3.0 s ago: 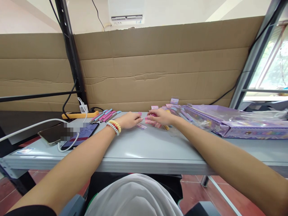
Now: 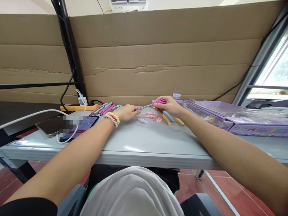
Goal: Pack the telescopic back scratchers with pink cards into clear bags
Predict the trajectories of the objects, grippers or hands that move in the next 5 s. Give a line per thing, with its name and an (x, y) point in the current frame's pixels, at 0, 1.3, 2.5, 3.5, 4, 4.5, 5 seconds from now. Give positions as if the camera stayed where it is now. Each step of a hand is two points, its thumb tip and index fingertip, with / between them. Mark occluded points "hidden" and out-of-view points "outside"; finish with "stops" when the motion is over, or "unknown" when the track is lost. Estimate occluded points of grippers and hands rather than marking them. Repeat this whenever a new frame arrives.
pink telescopic back scratcher: (149, 106) (154, 105) (157, 103) (154, 106) (157, 104) (157, 103) (155, 102)
left hand: (142, 111)/(136, 116) (140, 119)/(134, 118) (139, 119)/(134, 118) (139, 119)/(135, 119) (142, 112)/(141, 112) (146, 108)/(138, 116) (143, 104)/(143, 108)
right hand: (153, 105)/(155, 106) (153, 101)/(155, 104) (156, 99)/(154, 102) (156, 97)/(151, 106) (159, 94)/(153, 104) (157, 97)/(152, 102) (158, 94)/(154, 106)

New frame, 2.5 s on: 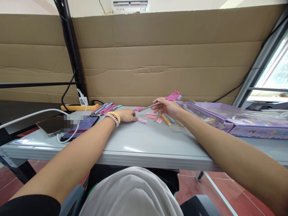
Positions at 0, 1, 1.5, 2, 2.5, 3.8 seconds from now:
pink telescopic back scratcher: (158, 104) (155, 107) (157, 105) (157, 103) (155, 103) (146, 101)
left hand: (139, 119)/(135, 119) (139, 120)/(135, 119) (143, 112)/(141, 112) (147, 108)/(139, 117) (143, 105)/(144, 109) (138, 104)/(137, 108)
right hand: (157, 100)/(154, 103) (157, 98)/(152, 107) (159, 95)/(154, 104) (158, 97)/(153, 103) (158, 95)/(155, 107) (194, 110)/(197, 111)

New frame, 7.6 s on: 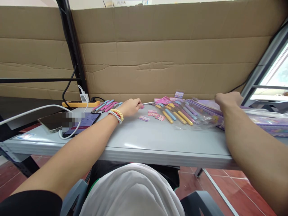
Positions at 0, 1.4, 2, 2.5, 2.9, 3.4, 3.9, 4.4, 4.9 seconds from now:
pink telescopic back scratcher: (151, 103) (151, 103) (149, 99) (141, 82) (142, 82) (122, 74) (120, 74) (115, 72) (116, 72)
long clear plastic bag: hidden (240, 41) (176, 68) (148, 91) (145, 95) (148, 94) (147, 94) (146, 97) (150, 101)
left hand: (141, 105)/(140, 107) (142, 106)/(140, 107) (140, 102)/(138, 104) (135, 93)/(134, 95) (136, 89)/(134, 96) (137, 85)/(130, 95) (134, 92)/(126, 93) (128, 88)/(123, 91) (130, 89)/(124, 91)
right hand: (215, 99)/(225, 98) (205, 82)/(206, 74) (189, 85)/(186, 85) (166, 100)/(165, 101) (155, 103)/(155, 96) (155, 101)/(158, 94) (154, 103)/(157, 102) (156, 109)/(158, 110) (155, 111)/(158, 112)

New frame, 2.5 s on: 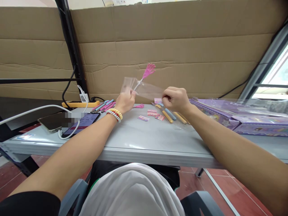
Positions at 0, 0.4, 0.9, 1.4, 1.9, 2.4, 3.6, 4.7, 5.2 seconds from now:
pink telescopic back scratcher: (140, 82) (141, 82) (121, 74) (120, 73) (115, 71) (116, 72) (142, 85) (141, 89) (133, 85)
long clear plastic bag: (148, 91) (145, 95) (147, 93) (146, 94) (146, 96) (150, 101) (169, 128) (168, 132) (166, 131)
left hand: (134, 92)/(134, 94) (136, 89)/(134, 96) (136, 85)/(130, 95) (133, 91)/(125, 93) (127, 88)/(122, 90) (129, 89)/(123, 90) (149, 104)/(140, 103) (144, 92)/(141, 102) (142, 88)/(138, 96)
right hand: (166, 99)/(165, 101) (154, 102)/(155, 95) (155, 101)/(157, 94) (154, 103)/(157, 102) (156, 108)/(158, 109) (155, 111)/(158, 111) (148, 108)/(149, 105) (151, 111)/(149, 105) (153, 111)/(148, 104)

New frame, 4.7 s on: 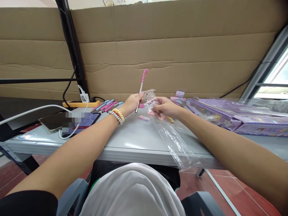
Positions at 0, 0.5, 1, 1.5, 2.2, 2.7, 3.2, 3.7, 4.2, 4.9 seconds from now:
pink telescopic back scratcher: (141, 89) (133, 85) (129, 83) (135, 85) (136, 86) (137, 86) (140, 88) (143, 89) (143, 89) (136, 84)
long clear plastic bag: (168, 132) (166, 131) (169, 133) (172, 137) (172, 138) (173, 138) (173, 138) (174, 139) (173, 138) (170, 134)
left hand: (145, 92)/(141, 102) (142, 88)/(138, 96) (139, 86)/(135, 94) (144, 91)/(140, 97) (144, 92)/(140, 98) (145, 93)/(141, 99) unknown
right hand: (151, 111)/(149, 105) (153, 111)/(149, 104) (152, 113)/(148, 107) (150, 116)/(147, 113) (151, 116)/(147, 113) (150, 116)/(147, 113) (149, 116)/(147, 113) (149, 117)/(149, 114) (148, 115)/(149, 115) (148, 111)/(149, 110)

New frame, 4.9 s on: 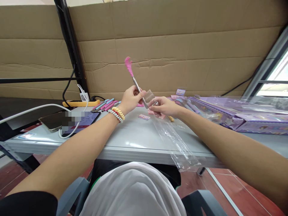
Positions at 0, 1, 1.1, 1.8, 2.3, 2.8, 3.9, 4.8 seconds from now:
pink telescopic back scratcher: (135, 83) (134, 81) (132, 81) (135, 83) (136, 83) (139, 84) (145, 86) (137, 83)
long clear plastic bag: (170, 133) (172, 136) (172, 135) (173, 139) (175, 140) (174, 142) (175, 142) (177, 140)
left hand: (148, 92)/(142, 93) (147, 91)/(140, 91) (146, 90)/(140, 91) (146, 93)/(141, 93) (148, 94)/(143, 94) (149, 96)/(145, 97) (151, 99)/(147, 101) (145, 92)/(142, 93)
right hand: (148, 110)/(149, 108) (148, 112)/(149, 111) (148, 112)/(149, 112) (150, 115)/(148, 114) (150, 116)/(147, 115) (150, 117)/(148, 116) (149, 118)/(149, 118) (149, 117)/(146, 115)

